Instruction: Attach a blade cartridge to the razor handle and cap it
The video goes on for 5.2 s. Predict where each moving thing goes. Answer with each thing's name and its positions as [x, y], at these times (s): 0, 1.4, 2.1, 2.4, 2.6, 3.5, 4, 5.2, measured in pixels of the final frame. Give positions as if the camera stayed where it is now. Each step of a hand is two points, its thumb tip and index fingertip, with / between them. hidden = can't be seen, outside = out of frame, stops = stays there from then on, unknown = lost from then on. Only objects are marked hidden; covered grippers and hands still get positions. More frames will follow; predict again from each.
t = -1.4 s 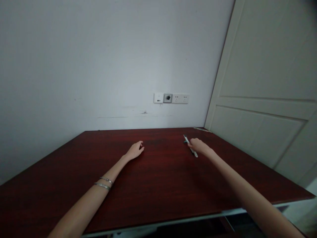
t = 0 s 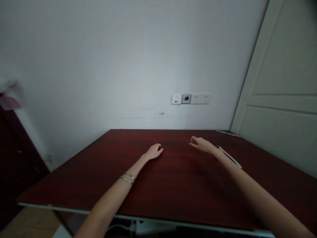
silver and black razor handle: [213, 153] [213, 153] [213, 153] [213, 151] [213, 151] [188, 137] [171, 139] [150, 151]
green and black razor head: [207, 144] [207, 144] [207, 144] [207, 145] [207, 144] [183, 126] [168, 129] [152, 143]
left hand: [163, 149]/[162, 147] [162, 151]/[163, 148] [162, 151]/[162, 148] [162, 151]/[162, 148] [161, 151]/[163, 148] [183, 137]/[183, 141] [172, 138]/[170, 144] [152, 151]/[148, 152]
right hand: [190, 144]/[192, 143] [172, 152]/[171, 149] [213, 152]/[218, 156] [214, 155]/[218, 156] [214, 155]/[217, 156] [189, 144]/[193, 150] [185, 145]/[188, 148] [225, 156]/[216, 150]

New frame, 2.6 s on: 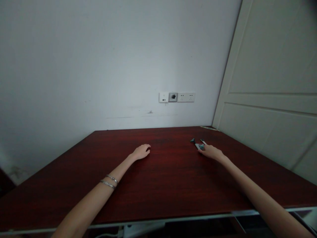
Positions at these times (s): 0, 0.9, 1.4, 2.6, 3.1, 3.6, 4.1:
silver and black razor handle: [197, 146] [174, 135] [158, 138] [137, 151] stops
blade cartridge in clear case: [202, 146] [202, 146] [202, 146] [203, 146] [202, 145] [177, 141] [168, 145]
green and black razor head: [192, 140] [170, 124] [155, 128] [140, 143] stops
left hand: [149, 150]/[151, 147] [170, 135]/[170, 139] [160, 136]/[157, 143] [140, 151]/[136, 153] [143, 147]/[137, 150] [162, 147]/[161, 140] [166, 151]/[167, 142]
right hand: [198, 150]/[201, 150] [175, 141]/[179, 147] [171, 143]/[175, 146] [208, 150]/[200, 145] [205, 149]/[200, 145] [180, 145]/[178, 137] [172, 151]/[165, 137]

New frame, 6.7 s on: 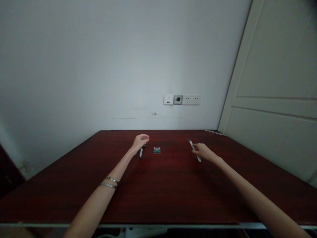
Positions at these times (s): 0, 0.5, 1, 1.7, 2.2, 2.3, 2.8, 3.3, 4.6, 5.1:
white toothbrush: [195, 150] [172, 153] [172, 153] [174, 157] stops
silver and black razor handle: [141, 153] [141, 153] [141, 152] [142, 152] [149, 143] [152, 142] [161, 144] [167, 142] [163, 148] [165, 150]
green and black razor head: [144, 146] [144, 146] [144, 146] [144, 145] [152, 133] [155, 132] [163, 131] [166, 130] [160, 140] [154, 142]
left hand: [149, 140]/[149, 138] [141, 144]/[142, 142] unknown
right hand: [194, 151]/[194, 152] [172, 154]/[173, 155] [170, 153]/[171, 154] [172, 152]/[171, 152] [164, 147]/[161, 146] [162, 145]/[159, 142] [163, 137]/[159, 139] [166, 136]/[165, 139] [162, 141]/[162, 150] [163, 140]/[162, 149]

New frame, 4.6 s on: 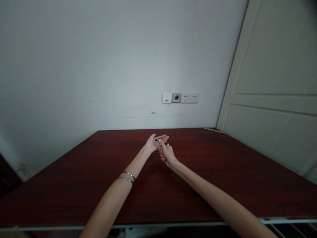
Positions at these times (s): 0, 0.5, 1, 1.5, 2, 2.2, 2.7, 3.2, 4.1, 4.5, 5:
white toothbrush: [171, 157] [171, 157] [171, 157] [171, 157] [171, 157] [171, 157] [171, 157] [171, 157] [172, 152] [169, 136] [171, 137]
silver and black razor handle: [161, 147] [163, 149] [164, 149] [163, 150] [165, 147] [167, 144] [164, 141] [158, 142] [157, 144] [156, 142] [155, 142]
green and black razor head: [158, 139] [153, 141] [141, 144] [144, 149] [147, 151] stops
left hand: [157, 135]/[165, 136] [153, 135]/[161, 137] [145, 140]/[148, 141] [147, 143]/[147, 142] [143, 141]/[143, 139] [145, 139]/[147, 137] [165, 147]/[164, 139] [161, 143]/[161, 141] [159, 145]/[159, 143] stops
right hand: [160, 140]/[160, 149] [162, 139]/[161, 149] [162, 139]/[161, 149] [161, 141]/[160, 151] [164, 139]/[160, 144] [167, 136]/[163, 139] [162, 140]/[162, 139] [172, 137]/[171, 134] [171, 151]/[170, 149] [170, 137]/[165, 133] [172, 137]/[167, 134]

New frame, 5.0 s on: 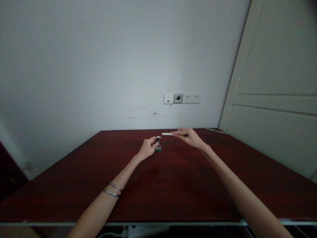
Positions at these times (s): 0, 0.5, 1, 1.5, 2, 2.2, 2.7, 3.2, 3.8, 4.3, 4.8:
white toothbrush: [175, 134] [172, 135] [168, 136] [167, 135] [167, 137] [171, 136] [171, 136] [170, 136] [170, 136] [171, 136] [175, 136]

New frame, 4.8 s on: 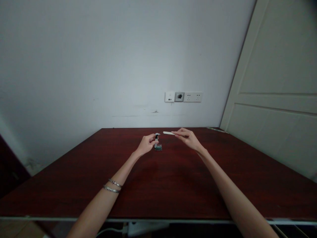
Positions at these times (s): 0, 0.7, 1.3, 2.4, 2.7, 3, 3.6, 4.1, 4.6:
silver and black razor handle: [157, 139] [159, 141] [159, 143] stops

